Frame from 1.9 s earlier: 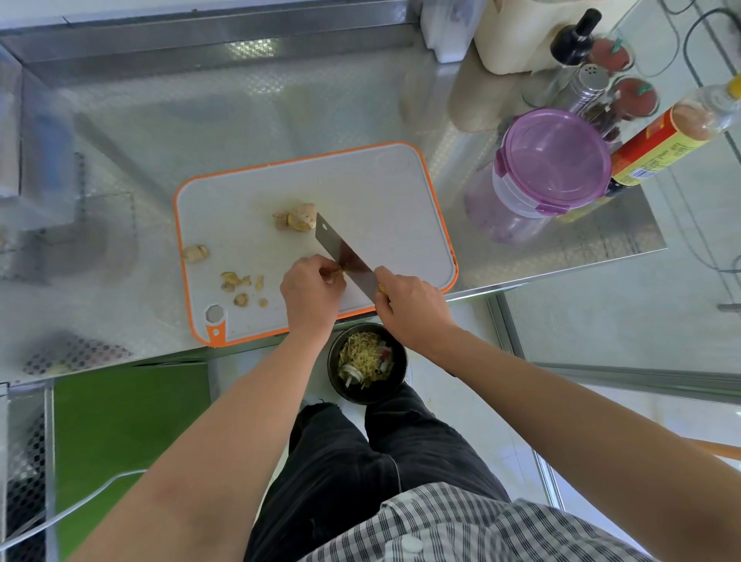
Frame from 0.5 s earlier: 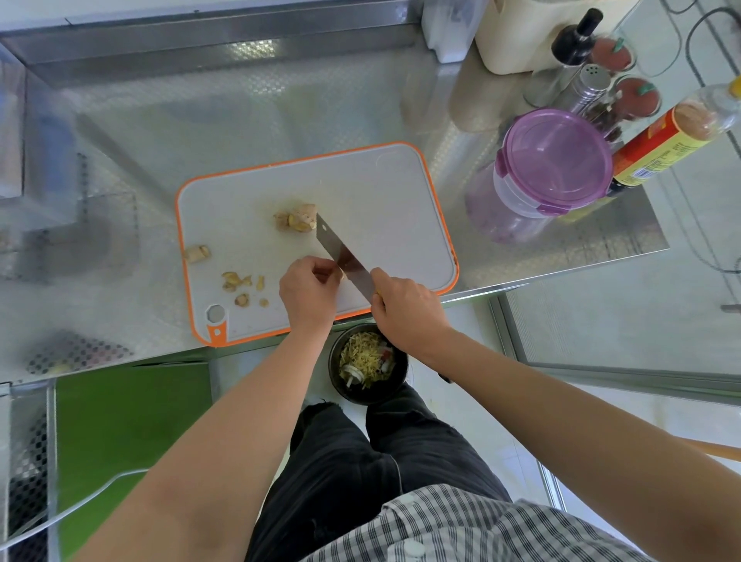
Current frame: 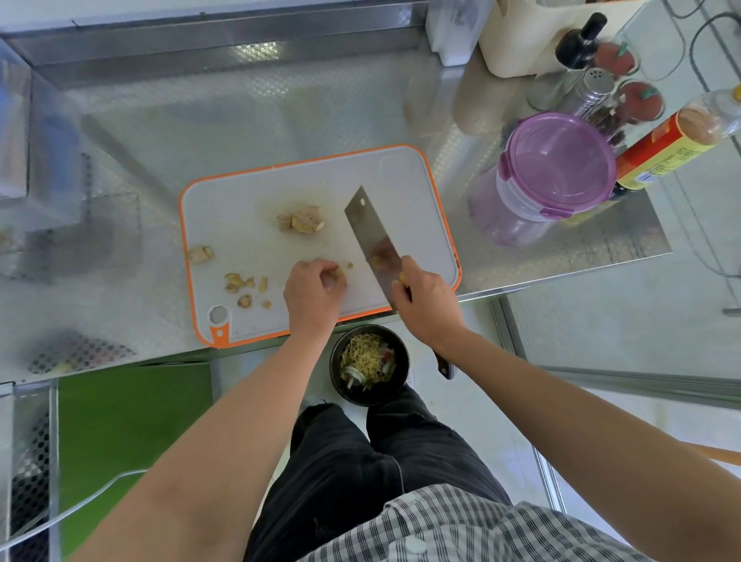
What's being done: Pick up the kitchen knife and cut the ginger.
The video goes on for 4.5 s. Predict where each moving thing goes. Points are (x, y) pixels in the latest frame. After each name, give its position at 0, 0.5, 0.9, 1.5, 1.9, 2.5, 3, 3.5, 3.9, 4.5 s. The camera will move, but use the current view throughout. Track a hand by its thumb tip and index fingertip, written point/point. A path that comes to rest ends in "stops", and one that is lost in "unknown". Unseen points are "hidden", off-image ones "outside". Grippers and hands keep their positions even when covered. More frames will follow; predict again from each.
kitchen cleaver with black handle: (380, 251) (326, 286) (312, 295) (327, 289) (280, 296) (322, 255) (346, 221) (342, 229) (384, 247) (374, 258)
small ginger knob: (331, 277) (289, 287) (254, 310) (249, 310) (230, 312) (249, 288) (273, 233) stops
small ginger knob: (201, 254) (201, 254) (201, 254) (201, 254) (201, 254) (201, 254) (201, 254) (224, 250) (340, 274) (341, 275)
left hand: (342, 277)/(338, 268) (297, 284)/(290, 281) (266, 309)/(260, 304) (262, 306)/(259, 302) (243, 310)/(240, 304) (255, 287)/(257, 277) (267, 234)/(267, 226) (225, 254)/(220, 238) (333, 278)/(347, 266) (345, 274)/(344, 263)
right hand: (402, 279)/(408, 283) (364, 318)/(355, 304) (347, 333)/(339, 320) (355, 333)/(348, 320) (312, 341)/(304, 321) (337, 281)/(343, 288) (353, 241)/(354, 245) (349, 249)/(347, 254) (392, 268)/(394, 279) (389, 285)/(401, 291)

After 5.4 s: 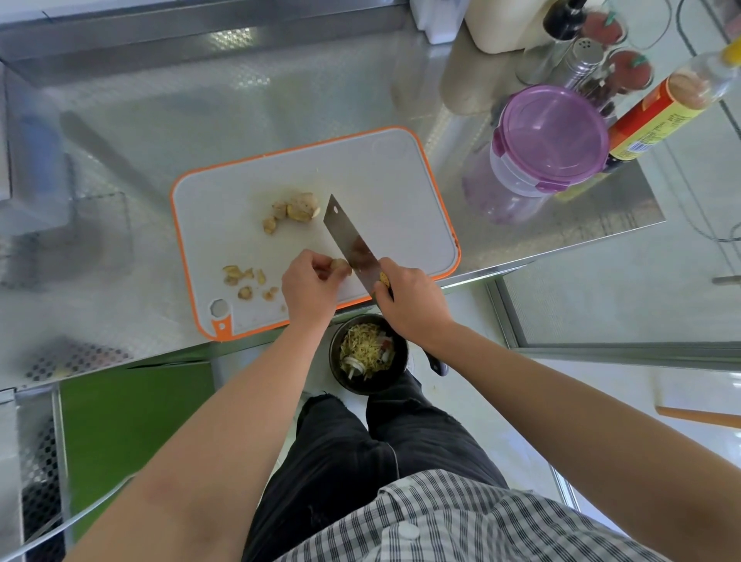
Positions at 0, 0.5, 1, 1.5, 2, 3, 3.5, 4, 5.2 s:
kitchen cleaver with black handle: (358, 253) (348, 248) (351, 249) (344, 251) (347, 249) (341, 255) (359, 253) (301, 282) (361, 244)
small ginger knob: (343, 269) (338, 269) (336, 267) (335, 268) (335, 266) (331, 270) (296, 272) (256, 303) (347, 254)
left hand: (346, 265)/(332, 267) (347, 269)/(336, 257) (346, 269)/(333, 273) (345, 274)/(337, 276) (342, 271)/(335, 267) (338, 266)/(332, 267) (303, 268)/(306, 264) (266, 297)/(257, 299) (347, 249)/(344, 247)
right hand: (384, 278)/(388, 283) (373, 274)/(377, 275) (380, 276)/(383, 279) (374, 279)/(376, 281) (379, 274)/(384, 277) (378, 276)/(376, 276) (388, 296)/(383, 290) (330, 330)/(322, 303) (388, 282)/(389, 281)

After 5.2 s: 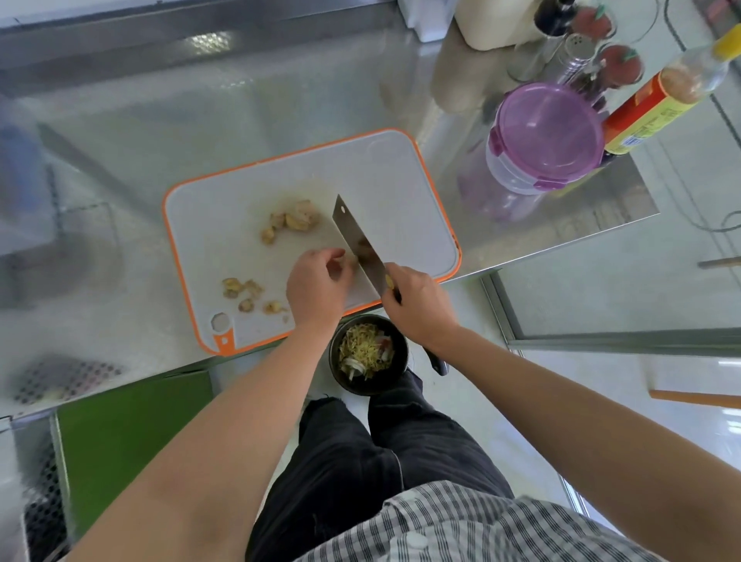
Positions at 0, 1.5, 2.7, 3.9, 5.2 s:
kitchen cleaver with black handle: (364, 251) (341, 202) (369, 220) (358, 224) (353, 221)
large ginger chunk: (302, 216) (301, 214) (352, 248) stops
small ginger knob: (348, 262) hidden (257, 222) stops
left hand: (348, 256)/(344, 254) (298, 239)/(289, 202) (351, 262)/(345, 250) (357, 264)/(355, 253) (357, 263)/(355, 252)
right hand: (392, 288)/(394, 288) (369, 231)/(374, 233) (391, 241)/(397, 245) (405, 242)/(394, 239) (397, 243)/(394, 241)

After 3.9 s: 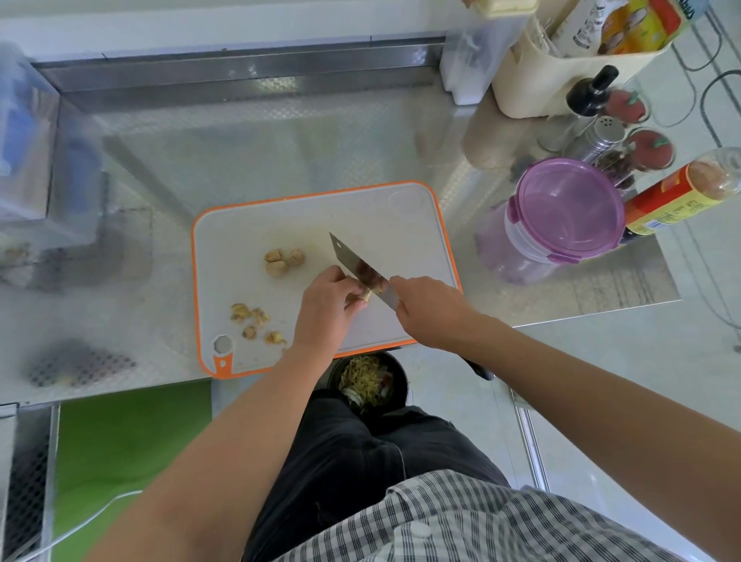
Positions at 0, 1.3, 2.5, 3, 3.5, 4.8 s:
kitchen cleaver with black handle: (366, 273) (361, 270) (356, 269) (354, 256) (360, 270) (357, 267)
left hand: (361, 308)/(360, 298) (361, 307)/(360, 297) (359, 308)/(355, 301) (361, 303)/(359, 295) (362, 305)/(358, 297) (364, 293)/(349, 285)
right hand: (408, 297)/(398, 292) (400, 296)/(398, 295) (397, 298)/(393, 296) (380, 281)/(384, 279) (398, 296)/(397, 295) (390, 289)/(395, 290)

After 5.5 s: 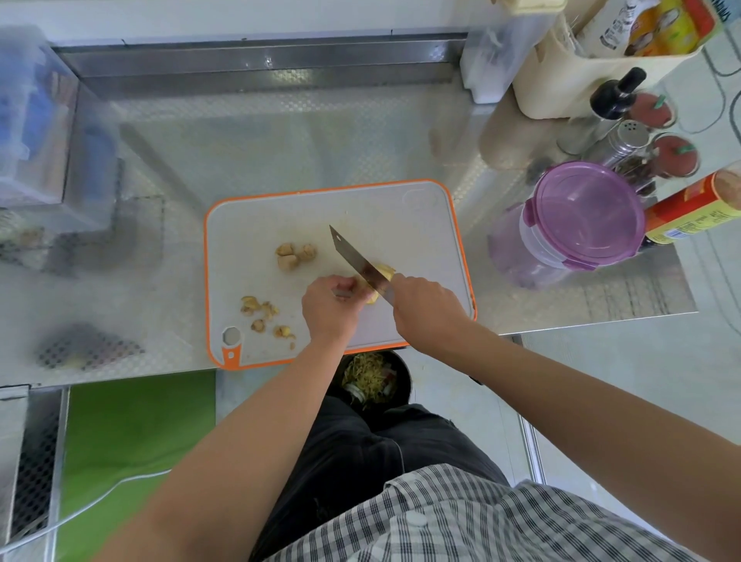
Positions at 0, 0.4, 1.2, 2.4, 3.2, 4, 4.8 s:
right hand: (408, 300)/(399, 292) (413, 304)/(403, 297) (404, 291)/(403, 290) (394, 286)/(403, 291) (389, 295)/(386, 293) (389, 292)/(400, 297) (388, 299)/(384, 296)

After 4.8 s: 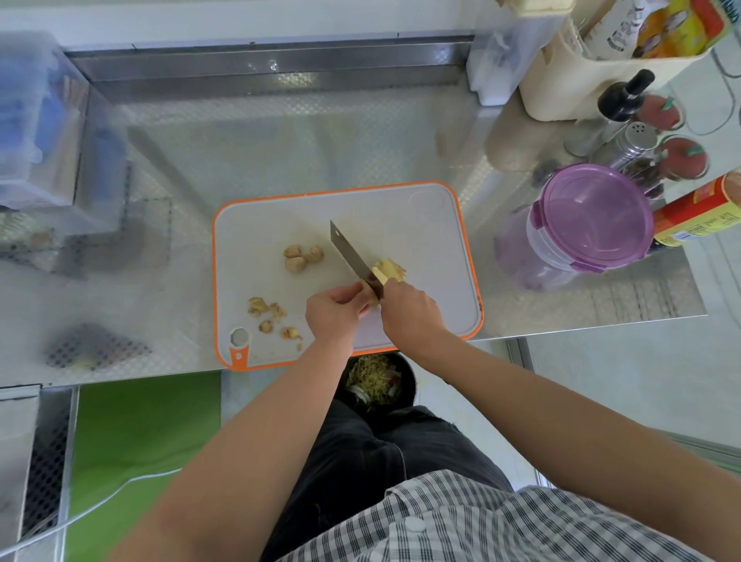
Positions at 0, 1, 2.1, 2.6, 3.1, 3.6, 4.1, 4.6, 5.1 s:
kitchen cleaver with black handle: (361, 267) (374, 275) (377, 271) (368, 268) (368, 262) (376, 272) (367, 265) (357, 261) (377, 253)
right hand: (394, 301)/(390, 297) (407, 306)/(405, 307) (404, 297)/(419, 309) (397, 299)/(400, 301) (391, 292)/(401, 298) (406, 301)/(410, 308) (394, 298)/(397, 301) (383, 295)/(386, 293) (403, 284)/(413, 295)

